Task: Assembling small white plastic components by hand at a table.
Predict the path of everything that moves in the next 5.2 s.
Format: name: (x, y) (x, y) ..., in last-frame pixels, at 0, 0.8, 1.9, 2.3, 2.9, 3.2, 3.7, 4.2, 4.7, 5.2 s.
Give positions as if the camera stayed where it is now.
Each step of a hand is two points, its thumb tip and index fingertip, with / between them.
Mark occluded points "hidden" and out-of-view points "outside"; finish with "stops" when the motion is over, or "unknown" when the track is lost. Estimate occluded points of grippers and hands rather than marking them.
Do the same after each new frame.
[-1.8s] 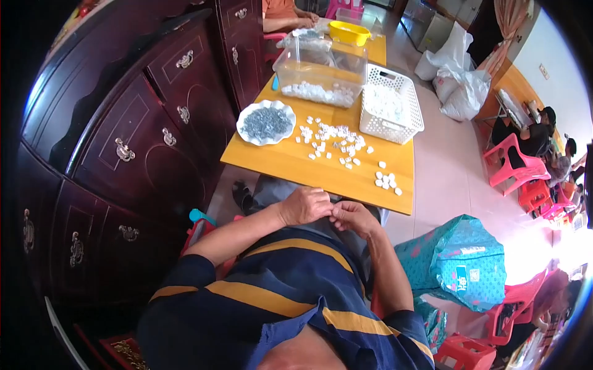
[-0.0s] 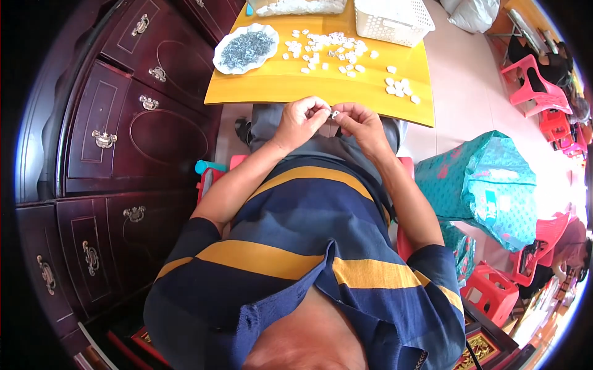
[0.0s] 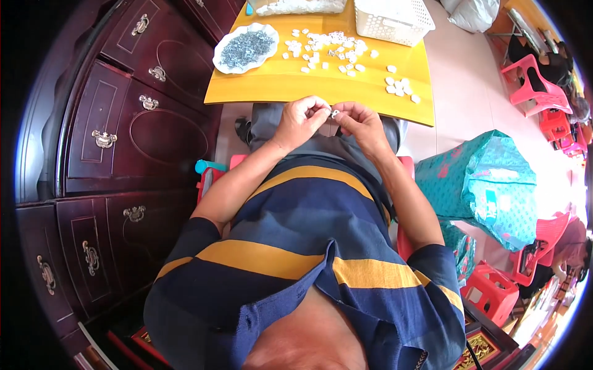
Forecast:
small white plastic base with metal insert: (335, 114) (333, 115) (334, 117) (346, 106) (368, 94) (365, 95) (356, 100) (352, 102) (354, 100) (349, 104)
small white plastic cap: hidden hidden hidden hidden hidden (354, 59) (345, 83) (344, 88) (337, 87) (337, 89)
left hand: (327, 110)/(327, 111) (326, 110)/(327, 111) (328, 113)/(329, 115) (327, 92)/(328, 86) (361, 68)/(359, 64) (359, 66)/(355, 62) (346, 91)/(346, 86) (344, 96)/(344, 91) (336, 92)/(338, 90) (337, 96)/(339, 92)

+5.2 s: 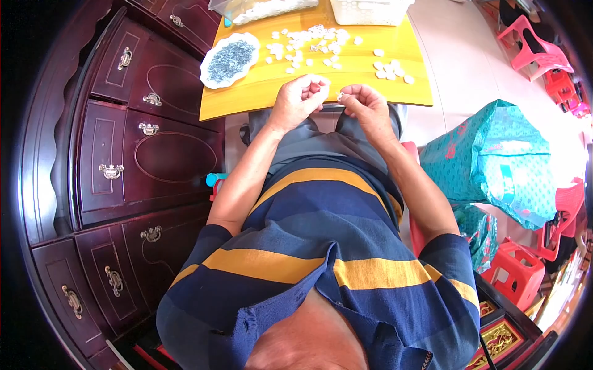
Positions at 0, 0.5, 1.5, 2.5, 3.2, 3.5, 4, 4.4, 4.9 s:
small white plastic base with metal insert: (340, 96) (338, 98) (338, 100) (334, 101) (335, 98) (336, 95) (336, 96) (378, 89) hidden
small white plastic cap: (324, 84) (331, 90) (334, 95) (332, 99) (333, 96) (334, 93) (335, 95) (378, 89) hidden
left hand: (325, 91)/(327, 86) (328, 96)/(331, 88) (334, 101)/(335, 94) (337, 108)/(338, 96) (337, 100)/(339, 95) (337, 100)/(338, 92) (340, 100)/(338, 91) (302, 77)/(301, 62) (311, 64)/(310, 52)
right hand: (343, 97)/(341, 94) (340, 99)/(338, 97) (338, 102)/(337, 100) (341, 96)/(333, 99) (341, 96)/(335, 99) (341, 95)/(335, 98) (344, 94)/(337, 98) (381, 86)/(385, 93) (403, 77)/(406, 85)

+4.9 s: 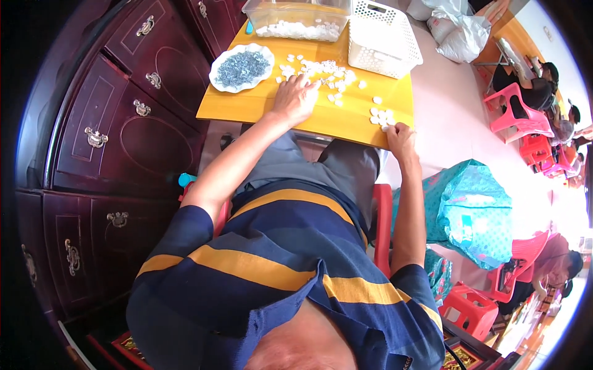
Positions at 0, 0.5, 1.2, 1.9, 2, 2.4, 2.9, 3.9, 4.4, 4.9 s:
small white plastic base with metal insert: hidden hidden hidden hidden hidden hidden hidden hidden (323, 115) (334, 140)
left hand: (315, 95)/(317, 83) (320, 101)/(319, 89) (325, 133)/(325, 120) (326, 133)/(324, 131) (329, 132)/(326, 130) (334, 139)/(331, 135) (329, 123)/(324, 124) (295, 93)/(296, 100) (308, 103)/(309, 107) (333, 131)/(332, 134)
right hand: (391, 126)/(391, 133) (392, 124)/(392, 133) (352, 131)/(355, 139) (344, 134)/(348, 141) (344, 133)/(344, 142) (343, 134)/(336, 142) (342, 119)/(341, 125) (315, 93)/(320, 92) (324, 115)/(327, 112) (340, 139)/(341, 134)

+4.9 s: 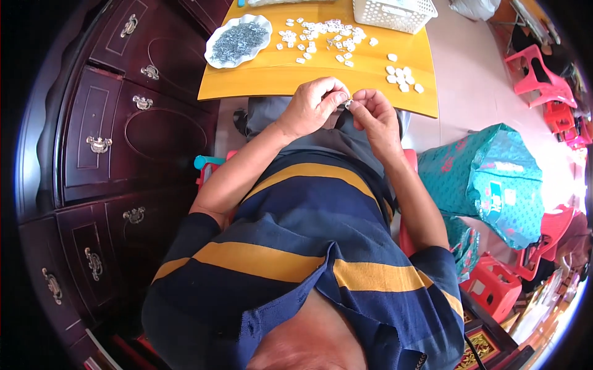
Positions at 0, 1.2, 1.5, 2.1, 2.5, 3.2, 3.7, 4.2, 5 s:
small white plastic cap: hidden hidden hidden hidden (329, 52) (337, 89) (335, 91) (336, 96) (338, 99)
left hand: (344, 94)/(344, 97) (340, 91)/(339, 92) (302, 49)/(301, 47) (311, 49)/(305, 46) (328, 62)/(328, 57) (335, 96)/(337, 88) (332, 95)/(337, 91) (336, 100)/(338, 93) (335, 106)/(340, 95)

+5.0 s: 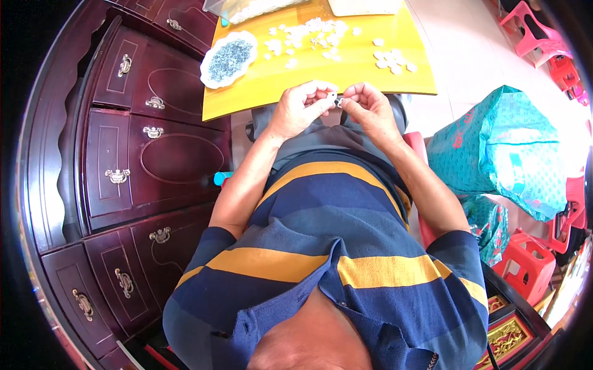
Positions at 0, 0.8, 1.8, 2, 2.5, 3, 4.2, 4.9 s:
left hand: (331, 102)/(334, 90) (331, 102)/(336, 92) (332, 103)/(336, 93) (332, 103)/(336, 93) (333, 102)/(337, 95) (337, 104)/(341, 97) (341, 113)/(339, 99) (343, 113)/(341, 96)

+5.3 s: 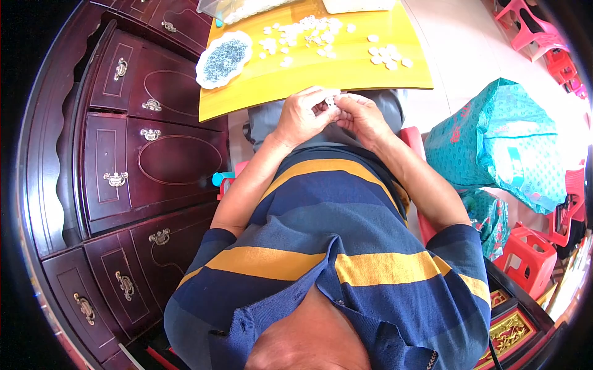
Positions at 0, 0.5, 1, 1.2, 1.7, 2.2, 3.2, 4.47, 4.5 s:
small white plastic base with metal insert: (331, 101) (331, 101) (330, 102) (329, 99) hidden hidden (369, 65) stops
small white plastic cap: (330, 100) (330, 100) (329, 101) (328, 98) hidden hidden (369, 65) stops
left hand: (337, 108)/(337, 93) (336, 106)/(336, 94) (336, 106)/(336, 95) (334, 105)/(333, 95) (332, 79)/(328, 77) (344, 47)/(347, 39) (342, 64)/(336, 65) (329, 81)/(331, 84) (327, 78)/(330, 82)
right hand: (338, 98)/(333, 102) (337, 99)/(332, 103) (337, 100)/(332, 105) (336, 99)/(331, 103) (330, 107)/(327, 115) (323, 115)/(324, 125) (323, 120)/(326, 129) (345, 90)/(344, 92) (346, 90)/(345, 92)

